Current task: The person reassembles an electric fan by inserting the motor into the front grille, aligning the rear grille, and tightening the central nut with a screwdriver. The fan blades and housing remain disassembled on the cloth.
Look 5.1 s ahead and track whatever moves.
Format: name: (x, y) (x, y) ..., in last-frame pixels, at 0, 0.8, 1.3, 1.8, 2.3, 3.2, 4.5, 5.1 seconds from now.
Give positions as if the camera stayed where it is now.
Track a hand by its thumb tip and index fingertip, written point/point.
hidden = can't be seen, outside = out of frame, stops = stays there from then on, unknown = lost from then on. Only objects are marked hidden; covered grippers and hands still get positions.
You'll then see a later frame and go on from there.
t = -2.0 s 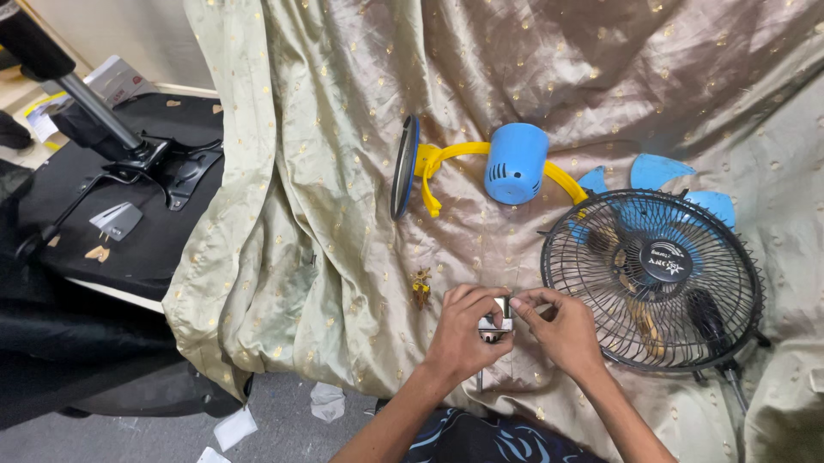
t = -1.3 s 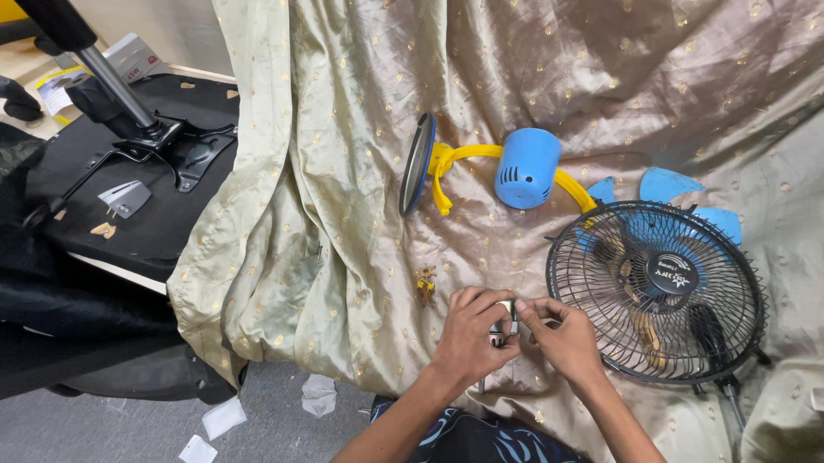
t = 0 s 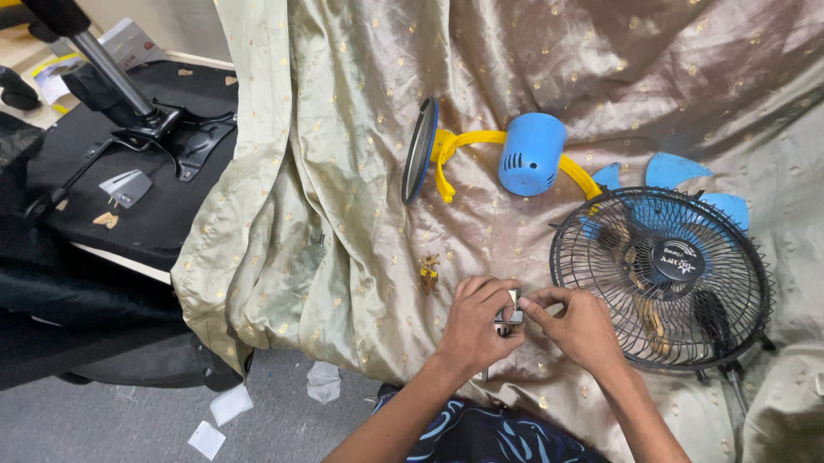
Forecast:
small metal fan motor with shaft: (507, 318) (491, 306) (491, 299) (493, 301) (493, 299) (502, 293) (511, 310) (514, 311)
left hand: (516, 331)/(502, 319) (505, 318)/(496, 289) (506, 311)/(500, 284) (509, 315)/(505, 278) (510, 314)/(504, 275) (517, 304)/(503, 271) (519, 323)/(514, 306) (521, 322)/(518, 305)
right hand: (523, 308)/(532, 304) (506, 294)/(514, 301) (512, 283)/(514, 281) (511, 290)/(511, 282) (509, 280)/(512, 275) (514, 275)/(515, 267) (523, 292)/(521, 298) (526, 298)/(526, 284)

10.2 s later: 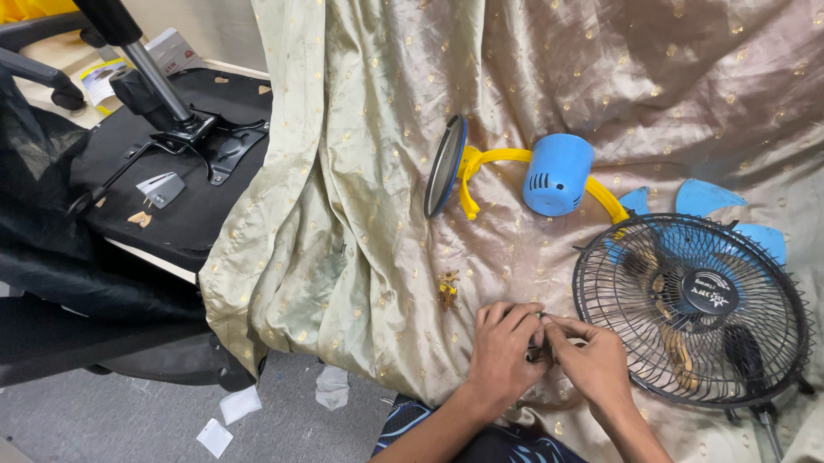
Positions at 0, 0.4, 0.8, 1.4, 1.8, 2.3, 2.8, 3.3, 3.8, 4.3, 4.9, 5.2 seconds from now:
left hand: (541, 355)/(534, 343) (539, 355)/(532, 345) (543, 359)/(532, 346) (541, 359)/(528, 347) (540, 362)/(528, 346) (538, 361)/(528, 336) (542, 362)/(530, 342) (538, 344)/(539, 323) (536, 347)/(541, 330) (543, 354)/(532, 325) (537, 355)/(526, 334) (539, 356)/(527, 332)
right hand: (548, 327)/(544, 321) (542, 329)/(545, 326) (548, 329)/(544, 329) (547, 328)/(541, 333) (545, 329)/(546, 329) (545, 329)/(554, 313) (547, 326)/(554, 323) (533, 331)/(555, 304) (539, 329)/(554, 329) (537, 325)/(539, 321) (537, 325)/(542, 318) (537, 323)/(543, 308)

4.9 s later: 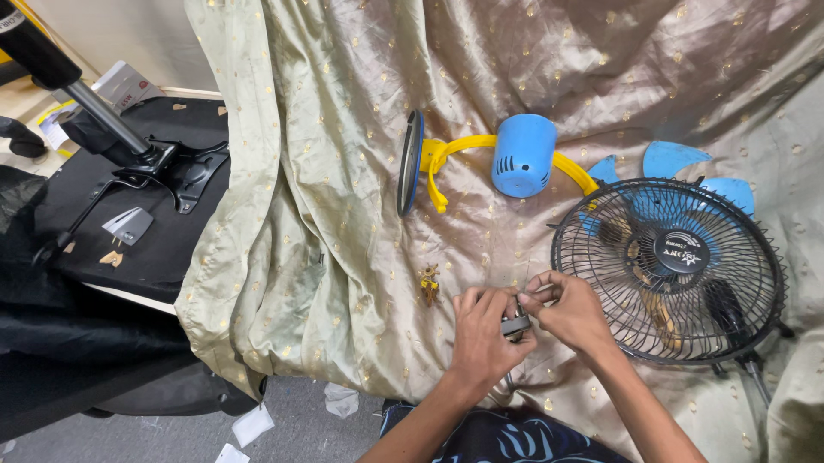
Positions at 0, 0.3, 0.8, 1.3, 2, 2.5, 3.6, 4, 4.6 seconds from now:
small metal fan motor with shaft: (514, 324) (513, 323) (516, 318) (508, 317) (510, 315) (504, 311) (491, 303) (490, 304) (501, 318)
left hand: (526, 330)/(512, 312) (528, 331)/(513, 310) (524, 328)/(518, 300) (523, 319)/(507, 300) (518, 317)/(507, 289) (526, 315)/(501, 291) (515, 305)/(481, 285) (515, 310)/(484, 286) (520, 334)/(504, 285)
right hand: (524, 302)/(529, 293) (522, 300)/(527, 284) (514, 311)/(518, 298) (520, 312)/(527, 297) (512, 319)/(529, 300) (510, 309)/(525, 299) (500, 297)/(508, 290) (495, 304)/(501, 299) (748, 364)/(767, 353)

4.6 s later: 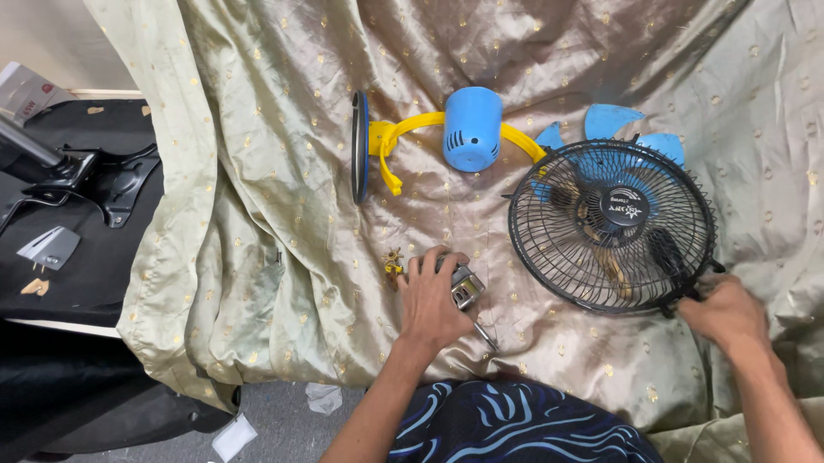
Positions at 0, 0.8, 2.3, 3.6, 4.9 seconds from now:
small metal fan motor with shaft: (465, 289) (463, 277) (455, 267) (453, 258) (446, 247)
black-handled screwdriver: (684, 286) (578, 315) (512, 301) (546, 284) (515, 269)
left hand: (484, 302)/(464, 257) (481, 296)/(456, 249) (472, 285)/(454, 243) (472, 274)/(452, 231) (461, 266)/(449, 228)
right hand: (683, 298)/(697, 286) (589, 315)/(589, 309) (525, 319)/(531, 297) (526, 302)/(533, 276) (532, 273)/(516, 292)

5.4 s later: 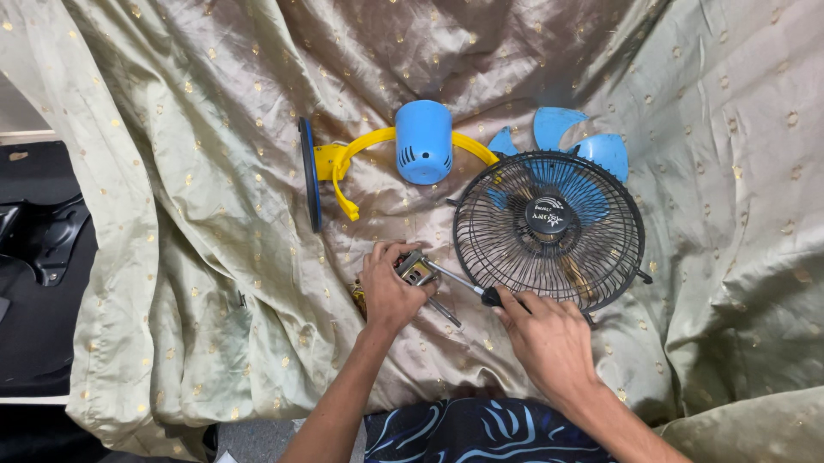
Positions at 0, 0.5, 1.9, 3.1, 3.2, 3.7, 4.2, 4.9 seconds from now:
small metal fan motor with shaft: (416, 273) (414, 271) (420, 267) (416, 272) (420, 275) (417, 278) (417, 278) (443, 289)
black-handled screwdriver: (487, 295) (481, 308) (487, 293) (486, 315) (489, 316) (483, 319) (481, 310) (483, 274)
left hand: (433, 286)/(416, 251) (431, 284)/(419, 250) (436, 287)/(416, 250) (429, 293)/(400, 247) (430, 294)/(411, 234) (426, 295)/(422, 249) (431, 291)/(417, 252) (461, 305)/(445, 264)
right hand: (500, 315)/(502, 287) (494, 298)/(486, 315) (493, 317)/(490, 278) (491, 341)/(490, 305) (490, 338)/(490, 303) (480, 338)/(484, 305) (484, 325)/(484, 298) (478, 290)/(481, 302)

